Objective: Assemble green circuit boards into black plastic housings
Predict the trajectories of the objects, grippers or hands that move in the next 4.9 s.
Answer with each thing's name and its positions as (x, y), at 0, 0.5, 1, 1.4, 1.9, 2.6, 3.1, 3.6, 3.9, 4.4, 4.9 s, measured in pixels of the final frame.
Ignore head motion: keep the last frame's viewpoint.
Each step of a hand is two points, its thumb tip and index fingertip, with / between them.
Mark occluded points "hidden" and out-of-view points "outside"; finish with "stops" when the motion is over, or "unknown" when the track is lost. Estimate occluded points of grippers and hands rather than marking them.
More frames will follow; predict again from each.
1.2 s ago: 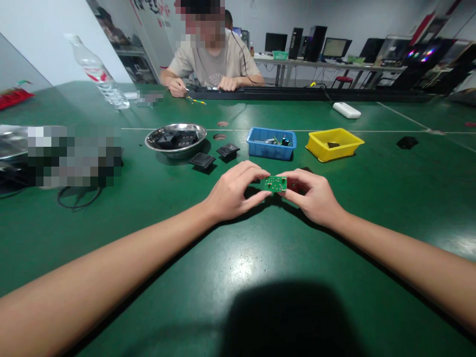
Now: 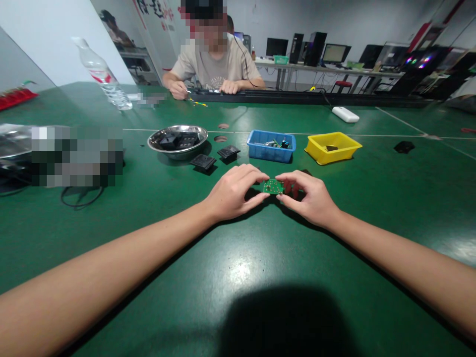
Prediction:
left hand: (269, 195)/(268, 182) (271, 197)/(271, 183) (253, 185)/(254, 171) (254, 187)/(256, 174) (254, 187)/(256, 175) (254, 187)/(255, 175) stops
right hand: (278, 197)/(274, 182) (275, 200)/(272, 189) (280, 190)/(280, 178) (297, 179)/(292, 167) (309, 170)/(306, 179) (308, 167)/(314, 182) (304, 171)/(303, 169) (305, 170)/(306, 170) (307, 171)/(306, 170) (307, 171)/(305, 171) (310, 174)/(308, 175)

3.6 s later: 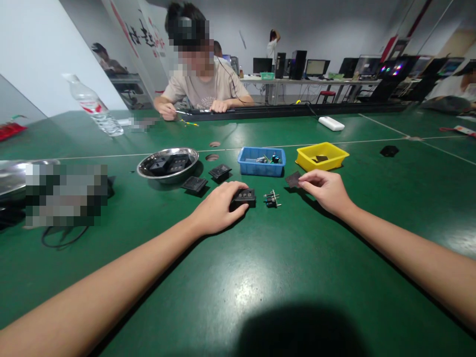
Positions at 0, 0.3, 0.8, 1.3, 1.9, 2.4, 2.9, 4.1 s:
green circuit board: (273, 199) (273, 199) (273, 199) (273, 199) (257, 197) (264, 193) (264, 194) (253, 204)
left hand: (248, 205)/(249, 193) (248, 205)/(249, 193) (247, 206)/(247, 193) (246, 207)/(246, 194) (241, 199)/(239, 182) (246, 198)/(240, 185) (251, 207)/(247, 192) (250, 214)/(252, 199)
right hand: (298, 184)/(299, 183) (299, 184)/(299, 183) (300, 185)/(298, 184) (303, 186)/(301, 188) (259, 204)/(258, 198) (261, 204)/(263, 191) (260, 206)/(264, 194) (262, 210)/(262, 206)

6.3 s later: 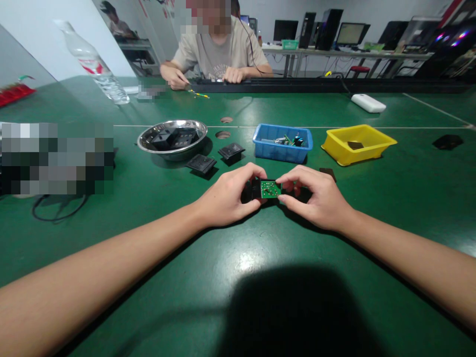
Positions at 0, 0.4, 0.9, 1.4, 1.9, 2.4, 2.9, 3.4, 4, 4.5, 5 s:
black plastic housing: (261, 189) (261, 189) (262, 189) (263, 189) (260, 190) (268, 206) (270, 206) (270, 207) (266, 199) stops
left hand: (263, 199)/(266, 183) (263, 199)/(266, 184) (263, 199)/(266, 184) (262, 198)/(265, 183) (266, 201)/(266, 183) (284, 224)/(281, 191) (284, 223)/(284, 191) (288, 226)/(285, 194) (277, 208)/(275, 188) (275, 207)/(276, 191) (262, 205)/(275, 200)
right hand: (281, 198)/(278, 188) (282, 198)/(280, 188) (281, 200)/(279, 190) (281, 197)/(279, 189) (278, 204)/(271, 196) (280, 196)/(277, 201) (277, 194)/(277, 200) (286, 190)/(278, 201) (275, 209)/(274, 192) (286, 203)/(272, 193) (288, 210)/(270, 197)

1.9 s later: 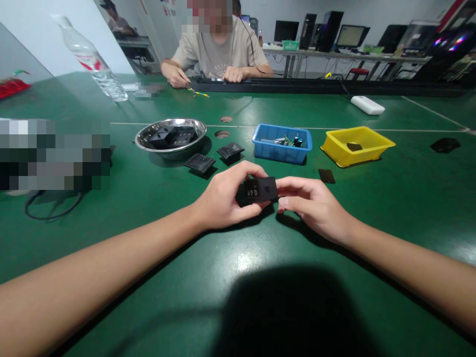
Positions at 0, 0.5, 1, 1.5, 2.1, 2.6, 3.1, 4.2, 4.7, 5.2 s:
green circuit board: hidden hidden hidden hidden hidden hidden (271, 199) (263, 183) (263, 183) (272, 190)
black plastic housing: (259, 190) (266, 207) (269, 207) (268, 208) (264, 200) (268, 198) (266, 200) (259, 188) (262, 187) (269, 194)
flat black plastic lid: (326, 176) (326, 176) (326, 176) (326, 176) (326, 176) (326, 176) (326, 176) (312, 180) (304, 184) (299, 180)
left hand: (265, 202)/(265, 183) (282, 225)/(279, 192) (282, 224)/(282, 192) (286, 227)/(284, 196) (275, 209)/(274, 189) (273, 207)/(274, 192) (261, 206)/(274, 200) (259, 195)/(258, 187) (263, 194)/(261, 184) (267, 202)/(272, 197)
right hand: (277, 205)/(270, 197) (279, 197)/(276, 202) (276, 195)/(276, 201) (285, 191)/(277, 202) (274, 210)/(273, 193) (284, 204)/(271, 194) (286, 211)/(268, 198) (311, 185)/(303, 180) (300, 187)/(293, 181) (297, 185)/(300, 172)

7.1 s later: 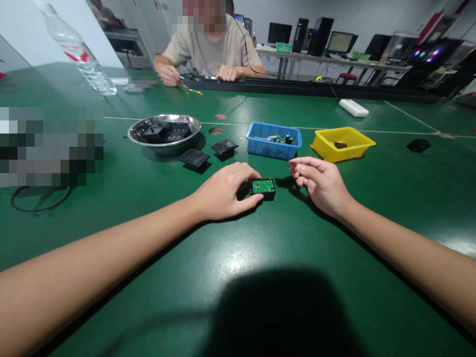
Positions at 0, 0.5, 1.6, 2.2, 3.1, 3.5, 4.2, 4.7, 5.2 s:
black plastic housing: (263, 190) (267, 193) (268, 198) (262, 181) (226, 152) stops
flat black plastic lid: (294, 171) (269, 187) (269, 192) (262, 175) (226, 147) stops
round steel bowl: (164, 133) (164, 133) (164, 133) (164, 133) (167, 136) (170, 136) (246, 177) (281, 240) (225, 148)
black plastic housing: hidden hidden hidden hidden hidden hidden (257, 175) (289, 220) (328, 143)
left hand: (262, 197)/(260, 185) (265, 198)/(263, 184) (263, 203)/(269, 192) (257, 187)/(259, 182) (153, 148)/(151, 143) (169, 155)/(162, 152) (210, 194)/(210, 191) (234, 231)/(237, 231) (195, 176)/(193, 169)
right hand: (292, 170)/(288, 166) (275, 197)/(272, 185) (279, 195)/(274, 190) (285, 183)/(282, 184) (294, 181)/(291, 186) (292, 181)/(291, 187) (320, 158)/(313, 157) (280, 218)/(257, 198) (328, 159)/(335, 123)

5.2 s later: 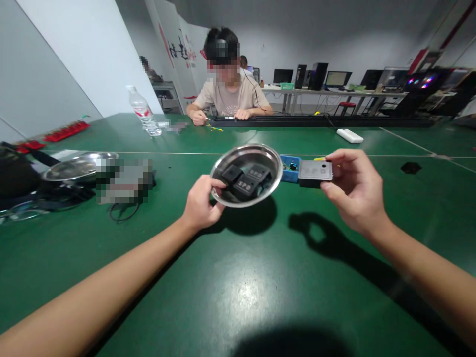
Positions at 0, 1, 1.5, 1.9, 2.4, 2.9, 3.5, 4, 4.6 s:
round steel bowl: (246, 176) (201, 163) (206, 162) stops
black plastic housing: (315, 173) (273, 225) (273, 225) (273, 225) (273, 225) (273, 225) (273, 225) (273, 225) (277, 230)
blue plastic tray: (289, 169) (289, 169) (285, 171) (283, 181) (289, 185) (287, 182) (278, 176) stops
green circuit board: hidden hidden hidden hidden (296, 186) (297, 184) (288, 210) (292, 209) (288, 216)
left hand: (223, 195)/(222, 190) (189, 175)/(186, 165) (247, 196)/(251, 189) (265, 193)/(264, 187) (272, 199)/(268, 201) (272, 198)/(266, 197) (262, 187)/(266, 182) (269, 203)/(273, 203) (277, 211)/(281, 210)
right hand: (318, 183)/(320, 159) (289, 208)/(287, 190) (293, 185)/(296, 180) (298, 197)/(301, 195) (295, 191)/(291, 180) (307, 186)/(296, 180) (299, 211)/(288, 208) (301, 209)/(288, 203) (323, 181)/(325, 167)

